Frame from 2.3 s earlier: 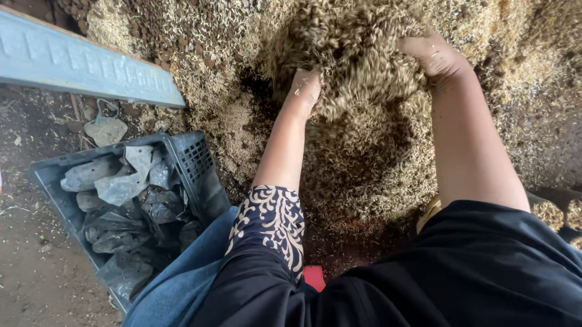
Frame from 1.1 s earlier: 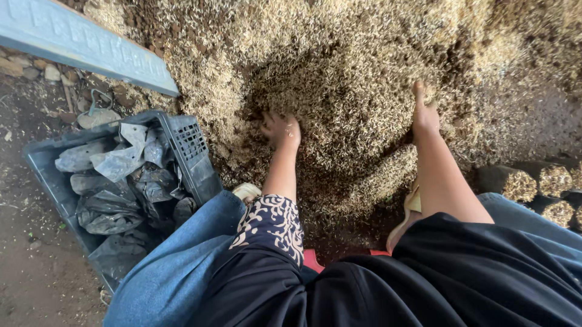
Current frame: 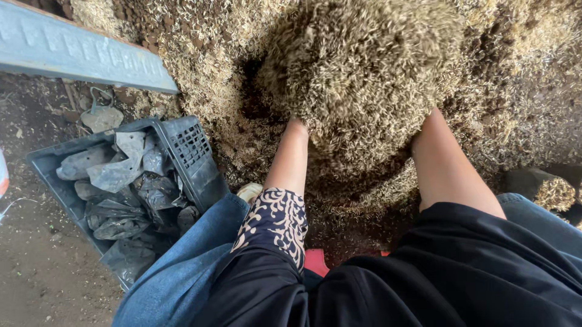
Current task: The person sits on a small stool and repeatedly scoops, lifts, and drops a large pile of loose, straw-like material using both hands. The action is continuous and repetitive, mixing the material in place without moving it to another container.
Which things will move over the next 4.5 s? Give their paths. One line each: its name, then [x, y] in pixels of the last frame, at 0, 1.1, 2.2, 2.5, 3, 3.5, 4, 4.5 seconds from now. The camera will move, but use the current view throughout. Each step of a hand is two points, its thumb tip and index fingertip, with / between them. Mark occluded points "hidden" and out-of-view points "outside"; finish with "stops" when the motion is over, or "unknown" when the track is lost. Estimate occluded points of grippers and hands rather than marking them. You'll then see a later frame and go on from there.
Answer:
pile of rice husk and soil mix: [366, 77] [354, 119] [362, 86] [365, 79] [364, 91] [364, 108] [359, 119] [347, 114]
left hand: [320, 78]/[327, 75] [311, 98]/[288, 86] [318, 102]/[315, 107] [320, 84]/[318, 83] [332, 62]/[338, 61] [337, 59]/[347, 48] [349, 85]/[332, 44] [327, 112]/[296, 107]
right hand: [406, 42]/[387, 47] [403, 91]/[428, 69] [419, 82]/[410, 97] [410, 47]/[392, 54] [433, 21]/[407, 29] [395, 44]/[383, 46] [387, 66]/[374, 62] [364, 87]/[360, 82]

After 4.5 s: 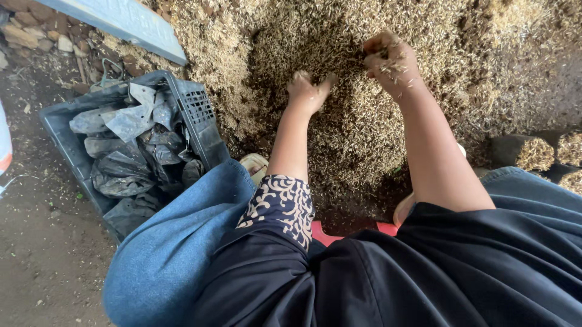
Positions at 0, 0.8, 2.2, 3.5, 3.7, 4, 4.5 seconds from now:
pile of rice husk and soil mix: [350, 82] [353, 80] [357, 78] [365, 75] [357, 85] [357, 87] [365, 74]
left hand: [331, 83]/[301, 80] [336, 46]/[347, 53] [305, 91]/[284, 92] [338, 57]/[327, 47] [299, 83]/[276, 91] [318, 95]/[295, 106] [328, 66]/[318, 91]
right hand: [368, 53]/[364, 48] [366, 42]/[364, 48] [415, 63]/[438, 74] [394, 41]/[410, 22] [403, 73]/[427, 80] [394, 87]/[413, 100] [408, 65]/[404, 77]

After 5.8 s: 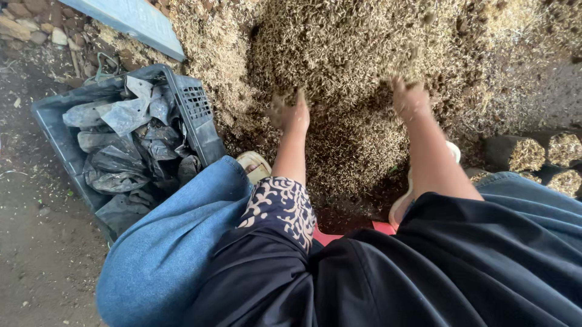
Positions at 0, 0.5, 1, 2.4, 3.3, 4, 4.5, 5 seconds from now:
pile of rice husk and soil mix: [350, 77] [351, 83] [356, 60] [352, 72] [351, 91] [358, 67] [353, 71] [356, 56]
left hand: [301, 88]/[270, 95] [322, 97]/[307, 113] [334, 44]/[311, 48] [327, 74]/[319, 75] [341, 168]/[334, 179] [300, 54]/[295, 39] [287, 81]/[270, 84] [292, 78]/[285, 76]
right hand: [397, 80]/[409, 87] [368, 94]/[380, 99] [392, 21]/[391, 29] [374, 56]/[380, 70] [341, 161]/[341, 180] [425, 13]/[428, 5] [432, 54]/[439, 71] [416, 46]/[397, 58]

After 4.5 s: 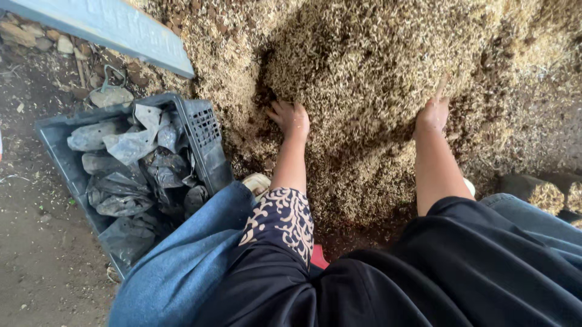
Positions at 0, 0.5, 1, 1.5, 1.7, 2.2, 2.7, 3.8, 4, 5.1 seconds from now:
pile of rice husk and soil mix: [364, 91] [367, 76] [361, 64] [377, 64] [381, 66] [361, 76] [367, 74] [374, 53] [372, 68] [362, 80]
left hand: [297, 96]/[279, 97] [302, 94]/[295, 90] [313, 78]/[321, 82] [347, 62]/[332, 82] [361, 58]/[349, 29] [289, 58]/[259, 68] [299, 60]/[295, 71] [339, 51]/[330, 71] [341, 55]/[328, 36] [305, 68]/[300, 68]
right hand: [444, 82]/[450, 97] [429, 72]/[409, 81] [405, 27]/[386, 36] [419, 13]/[404, 22] [416, 23]/[410, 28] [424, 54]/[442, 75] [436, 46]/[423, 62] outside/[406, 2] [406, 38]/[410, 32] [417, 4]/[414, 22]

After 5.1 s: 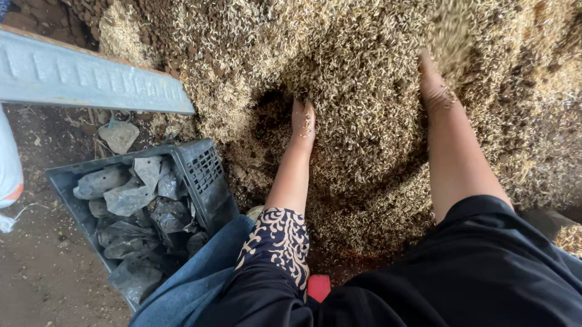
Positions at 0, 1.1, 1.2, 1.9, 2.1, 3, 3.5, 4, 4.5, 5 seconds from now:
pile of rice husk and soil mix: [366, 114] [386, 133] [381, 136] [369, 119] [368, 112] [376, 144] [359, 119] [369, 116] [363, 105] [385, 119]
left hand: [307, 100]/[302, 97] [350, 118]/[350, 89] [338, 128]/[336, 95] [319, 79]/[297, 88] [323, 80]/[309, 87] [325, 99]/[311, 86] [299, 86]/[261, 99] [325, 79]/[296, 90] [330, 83]/[323, 76] [368, 114]/[359, 104]
right hand: [423, 47]/[420, 57] [419, 118]/[415, 84] [422, 121]/[428, 84] [400, 47]/[415, 51] [386, 62]/[406, 60] [532, 79]/[557, 70] [412, 31]/[440, 37] [399, 28]/[407, 36] [370, 55]/[388, 53] [413, 107]/[406, 65]

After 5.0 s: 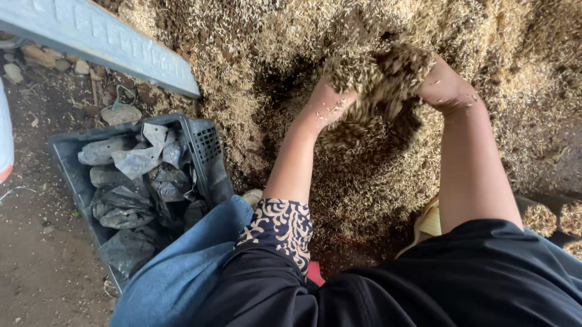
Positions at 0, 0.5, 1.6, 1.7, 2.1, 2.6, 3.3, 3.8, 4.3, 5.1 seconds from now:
pile of rice husk and soil mix: [377, 100] [355, 121] [364, 91] [366, 92] [373, 114] [380, 132] [355, 114] [357, 115] [356, 108] [382, 119]
left hand: [362, 93]/[354, 88] [299, 90]/[269, 99] [341, 76]/[319, 73] [342, 80]/[322, 74] [365, 93]/[354, 105] [354, 105]/[357, 79] [306, 85]/[272, 91] [321, 80]/[298, 89] [319, 76]/[305, 87] [356, 101]/[354, 94]
right hand: [401, 88]/[395, 51] [400, 48]/[417, 42] [379, 56]/[379, 52] [384, 60]/[379, 56] [390, 64]/[388, 73] [402, 93]/[401, 87] [376, 39]/[402, 36] [351, 45]/[374, 52] [347, 54]/[357, 59] [396, 103]/[394, 88]

